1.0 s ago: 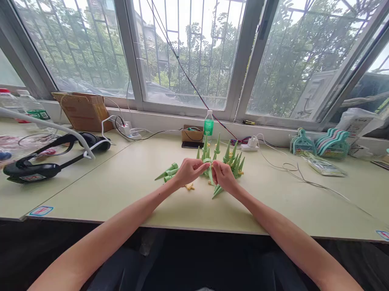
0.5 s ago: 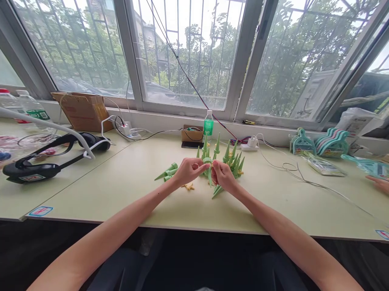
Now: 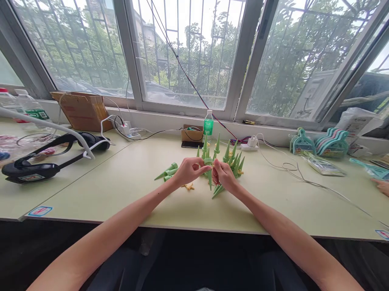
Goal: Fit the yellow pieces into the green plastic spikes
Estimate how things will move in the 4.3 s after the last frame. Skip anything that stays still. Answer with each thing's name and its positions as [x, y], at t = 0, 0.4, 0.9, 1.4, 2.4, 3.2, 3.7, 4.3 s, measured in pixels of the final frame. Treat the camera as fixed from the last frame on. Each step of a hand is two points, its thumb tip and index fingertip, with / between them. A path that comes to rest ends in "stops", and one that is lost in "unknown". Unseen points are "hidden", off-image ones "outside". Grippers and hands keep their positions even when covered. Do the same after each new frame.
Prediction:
left hand: [211, 169]/[201, 171] [211, 170]/[203, 170] [212, 169]/[205, 169] [212, 170]/[207, 167] [207, 170]/[208, 169] [205, 169]/[206, 172] [204, 170]/[206, 173] [202, 170]/[205, 168]

